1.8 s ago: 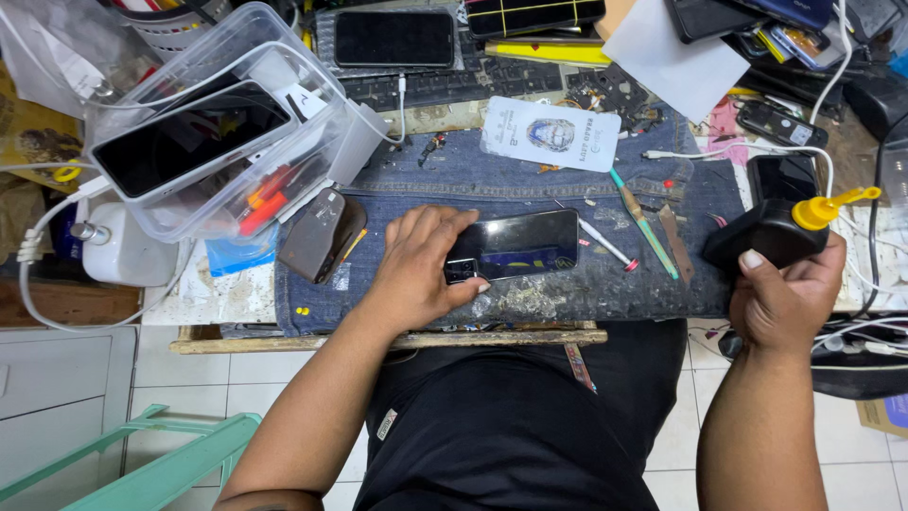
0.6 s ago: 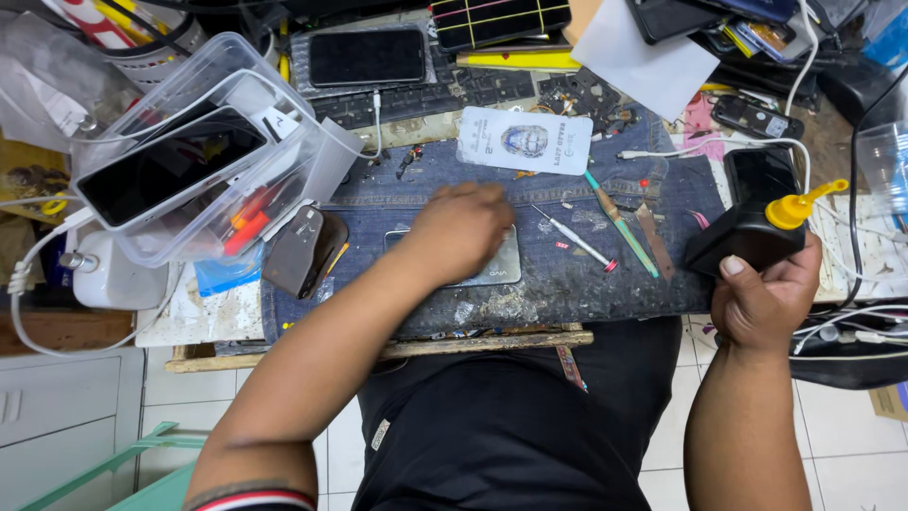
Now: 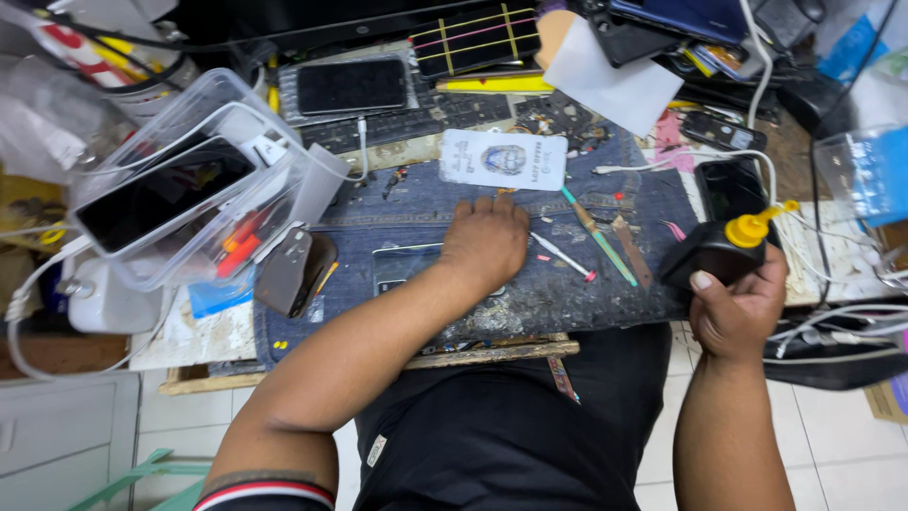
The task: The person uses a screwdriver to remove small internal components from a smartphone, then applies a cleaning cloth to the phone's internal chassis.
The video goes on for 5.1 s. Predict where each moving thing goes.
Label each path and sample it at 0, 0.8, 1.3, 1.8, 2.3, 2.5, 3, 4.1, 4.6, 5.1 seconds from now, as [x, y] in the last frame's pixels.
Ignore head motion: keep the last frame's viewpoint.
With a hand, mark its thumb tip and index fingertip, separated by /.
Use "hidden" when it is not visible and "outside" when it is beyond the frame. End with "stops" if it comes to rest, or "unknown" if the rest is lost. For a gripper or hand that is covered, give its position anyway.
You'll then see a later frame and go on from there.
black bottle with yellow nozzle: [719, 253] [720, 258] [724, 259] [730, 259] [717, 255] [645, 271] [588, 242] [577, 242] [607, 244] [588, 247]
glossy dark Vivo smartphone: [431, 270] [431, 270] [431, 270] [431, 270] [413, 270] [408, 250] [411, 223] [402, 222] stops
left hand: [513, 235]/[510, 222] [506, 242]/[511, 239] [533, 251]/[528, 244] [583, 157]/[591, 151] [450, 311]/[438, 242] [451, 310]/[449, 234] [451, 304]/[451, 227] stops
right hand: [700, 277]/[743, 245] [700, 282]/[741, 251] [708, 283]/[749, 247] [713, 285]/[753, 245] [700, 280]/[731, 240] [636, 298]/[664, 246] [595, 259]/[595, 217] [579, 258]/[576, 214] [605, 257]/[616, 217] [587, 261]/[594, 221]

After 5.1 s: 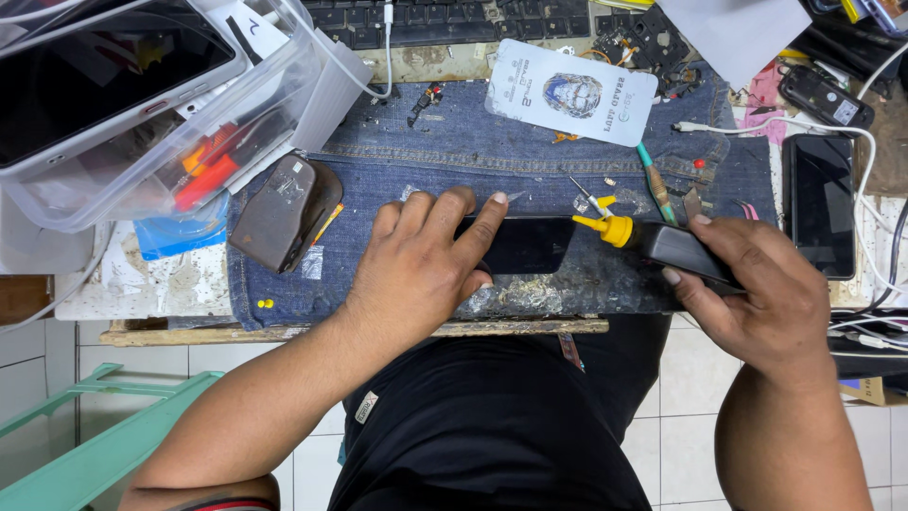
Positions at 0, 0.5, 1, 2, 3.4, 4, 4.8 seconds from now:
black bottle with yellow nozzle: [674, 248] [736, 245] [884, 22] [784, 80] stops
glossy dark Vivo smartphone: [499, 244] [568, 239] [651, 266] [628, 259] [609, 261] [582, 266] [543, 221]
left hand: [484, 288]/[500, 199] [492, 281]/[505, 192] [502, 271]/[505, 212] [501, 273]/[503, 218] [503, 281]/[503, 225] [498, 281]/[505, 222] [512, 280]/[507, 217]
right hand: [670, 267]/[701, 221] [718, 265]/[774, 225] [842, 60]/outside [797, 112]/[798, 101] [781, 127]/[790, 121] [802, 136]/[825, 128] [615, 248]/[625, 236]

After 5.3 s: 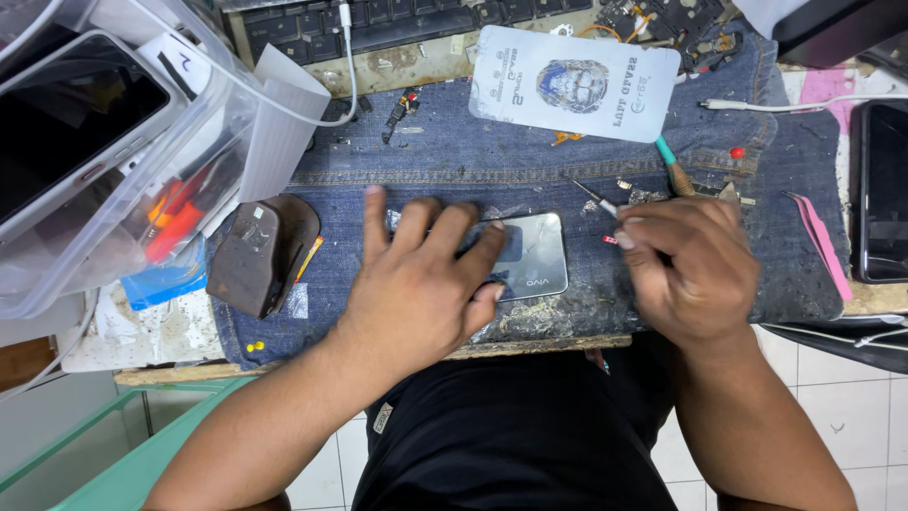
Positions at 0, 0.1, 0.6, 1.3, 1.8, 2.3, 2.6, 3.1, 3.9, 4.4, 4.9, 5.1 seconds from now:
left hand: [504, 298]/[496, 232] [520, 303]/[508, 230] [541, 292]/[592, 230] [527, 288]/[556, 216] [528, 275]/[558, 216] [526, 275]/[556, 211] [528, 276]/[555, 212] [533, 275]/[558, 219] stops
right hand: [617, 222]/[632, 229] [627, 219]/[644, 226] [639, 217]/[658, 222] [602, 247]/[615, 246] [593, 253]/[602, 244] [597, 241]/[600, 235] [599, 247]/[596, 231] [608, 247]/[606, 230] [603, 255]/[630, 253] [599, 253]/[625, 255] stops

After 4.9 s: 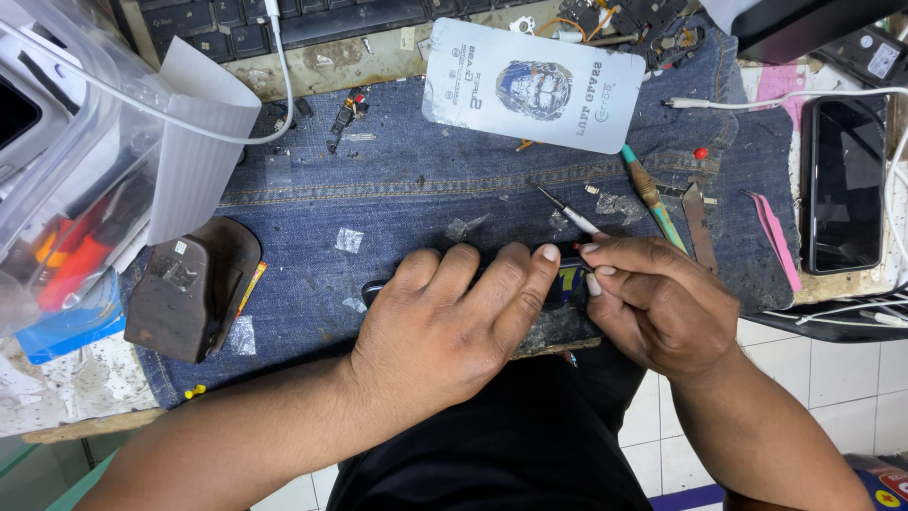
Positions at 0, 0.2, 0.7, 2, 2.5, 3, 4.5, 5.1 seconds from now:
glossy dark Vivo smartphone: [478, 287] [477, 287] [479, 288] [482, 280] [474, 271] [480, 263] [484, 278] [489, 276]
flat rusty brown blade: [699, 227] [699, 227] [699, 227] [699, 227] hidden hidden [689, 225] [604, 252]
thin silver metal blade: [589, 267] [586, 267] hidden [692, 186] stops
left hand: [513, 308]/[547, 246] [513, 308]/[545, 245] [519, 313]/[547, 250] [507, 303]/[551, 236] [503, 308]/[547, 228] [511, 307]/[557, 227] [516, 302]/[561, 235] [521, 287]/[565, 234]
right hand: [581, 274]/[611, 282] [579, 275]/[609, 280] [595, 277]/[601, 271] [732, 184]/[737, 174] [713, 208]/[736, 194] [720, 196]/[735, 180] [713, 224]/[696, 214] [616, 271]/[613, 246]

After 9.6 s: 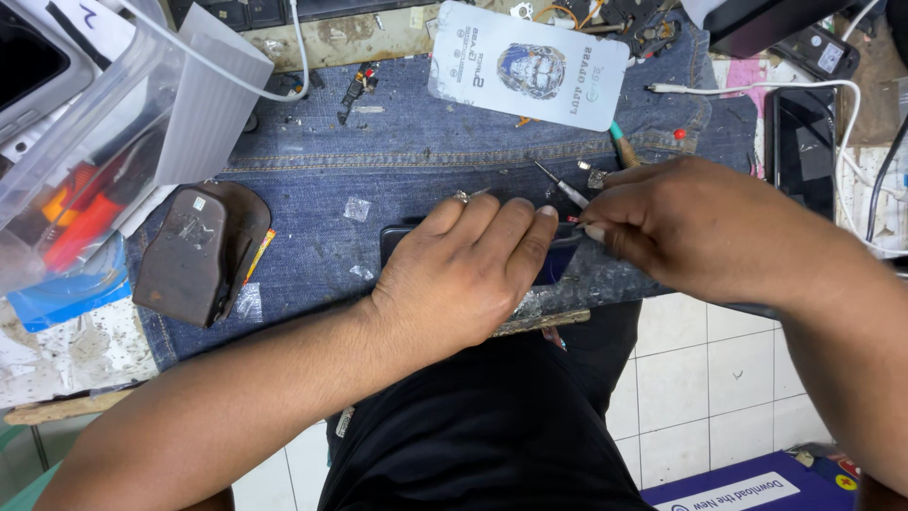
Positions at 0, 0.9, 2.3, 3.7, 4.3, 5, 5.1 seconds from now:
right hand: [589, 242]/[595, 228] [606, 253]/[603, 241] [598, 251]/[587, 234] [599, 244]/[590, 221] [598, 250]/[584, 217] [583, 245]/[585, 225] [583, 240]/[577, 221]

